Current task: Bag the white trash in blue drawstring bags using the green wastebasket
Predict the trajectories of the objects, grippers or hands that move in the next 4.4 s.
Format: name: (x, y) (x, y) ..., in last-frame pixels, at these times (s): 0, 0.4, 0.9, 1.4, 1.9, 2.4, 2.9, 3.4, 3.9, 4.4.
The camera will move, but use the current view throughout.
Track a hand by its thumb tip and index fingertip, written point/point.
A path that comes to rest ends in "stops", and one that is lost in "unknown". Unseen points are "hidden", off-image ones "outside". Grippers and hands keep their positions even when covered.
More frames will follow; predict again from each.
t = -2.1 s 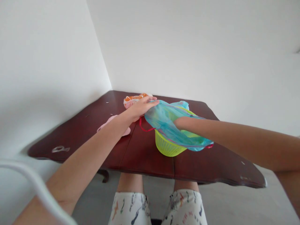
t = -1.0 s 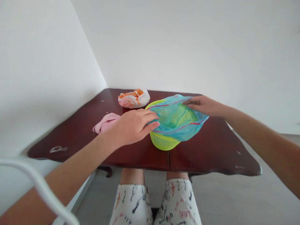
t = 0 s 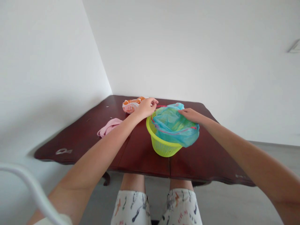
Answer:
blue drawstring bag: (175, 126) (175, 127) (175, 129) (171, 127) (169, 130) (167, 132) (167, 133) (169, 132) (168, 133) (165, 132)
left hand: (159, 107)/(158, 105) (156, 108)/(153, 112) (163, 109)/(160, 110) (156, 103)/(153, 104) (147, 114)/(148, 114) (146, 116)/(145, 115) (147, 119)/(142, 118) (155, 147)/(158, 138) (147, 142)/(148, 145) (131, 131)/(132, 132)

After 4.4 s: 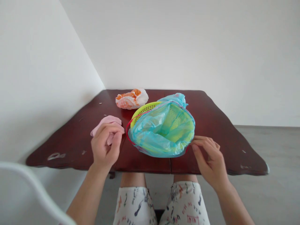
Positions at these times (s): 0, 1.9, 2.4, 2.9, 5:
blue drawstring bag: (163, 129) (162, 134) (160, 140) (162, 144) (155, 142)
green mesh wastebasket: (161, 129) (162, 136) (161, 141) (162, 144) hidden
left hand: (119, 133)/(122, 135) (153, 109)/(153, 111) (156, 96)/(156, 105) (153, 115)/(155, 112) unknown
right hand: (194, 146)/(189, 147) (182, 108)/(184, 115) (173, 110)/(177, 115) (190, 124)/(189, 126) (188, 112)/(187, 120)

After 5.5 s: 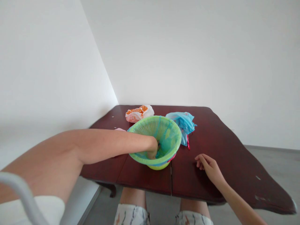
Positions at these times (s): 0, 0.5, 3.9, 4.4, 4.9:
blue drawstring bag: (155, 149) (155, 143) (156, 136) stops
crumpled white and orange plastic trash: (140, 113) (140, 113) (153, 141) (158, 144) (159, 141)
right hand: (199, 154)/(196, 161) (200, 154)/(197, 161) (162, 149)/(158, 147) unknown

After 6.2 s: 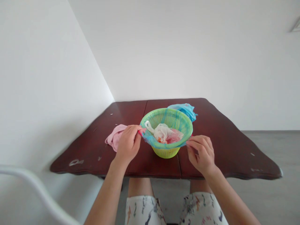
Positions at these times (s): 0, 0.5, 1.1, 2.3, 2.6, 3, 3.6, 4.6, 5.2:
blue drawstring bag: (166, 130) (170, 132) (172, 133) (172, 128) (168, 125) (169, 119) (169, 117) (169, 116) (169, 111)
left hand: (140, 131)/(144, 134) (145, 121)/(150, 127) (142, 119)/(146, 119) (146, 107)/(150, 106) (148, 105)/(148, 100) (157, 109)/(152, 95) (160, 93)/(160, 94) (155, 91)/(162, 94) (152, 87)/(153, 89)
right hand: (188, 144)/(185, 145) (193, 148)/(186, 150) (199, 140)/(198, 135) (192, 114)/(194, 111) (184, 112)/(185, 105) (182, 106)/(180, 96) (183, 103)/(177, 94) (179, 104)/(175, 104) (184, 100)/(184, 92)

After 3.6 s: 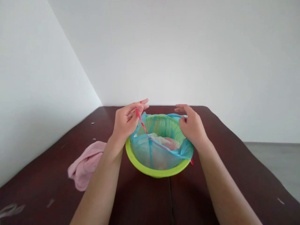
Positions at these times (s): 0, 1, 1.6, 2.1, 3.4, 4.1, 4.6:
left hand: (146, 109)/(149, 109) (137, 106)/(150, 108) (131, 100)/(137, 102) (133, 103)/(133, 98) (168, 133)/(166, 120) (165, 128)/(167, 122) (159, 134)/(163, 124)
right hand: (182, 120)/(175, 107) (176, 121)/(171, 121) (184, 120)/(184, 107) (189, 130)/(196, 97) (168, 136)/(169, 144) (168, 135)/(170, 141) (173, 135)/(176, 141)

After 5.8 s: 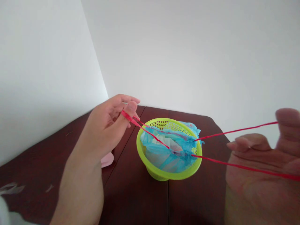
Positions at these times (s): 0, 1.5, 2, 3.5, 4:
blue drawstring bag: (170, 150) (168, 151) (177, 172) (167, 160) (167, 167)
left hand: (141, 104)/(141, 108) (200, 182)/(214, 188) (179, 139)/(194, 157) (145, 100)/(165, 126) (150, 105)/(158, 127)
right hand: outside (208, 188)/(248, 174) (183, 156)/(186, 149) (186, 197)/(199, 203) (203, 219)/(202, 213)

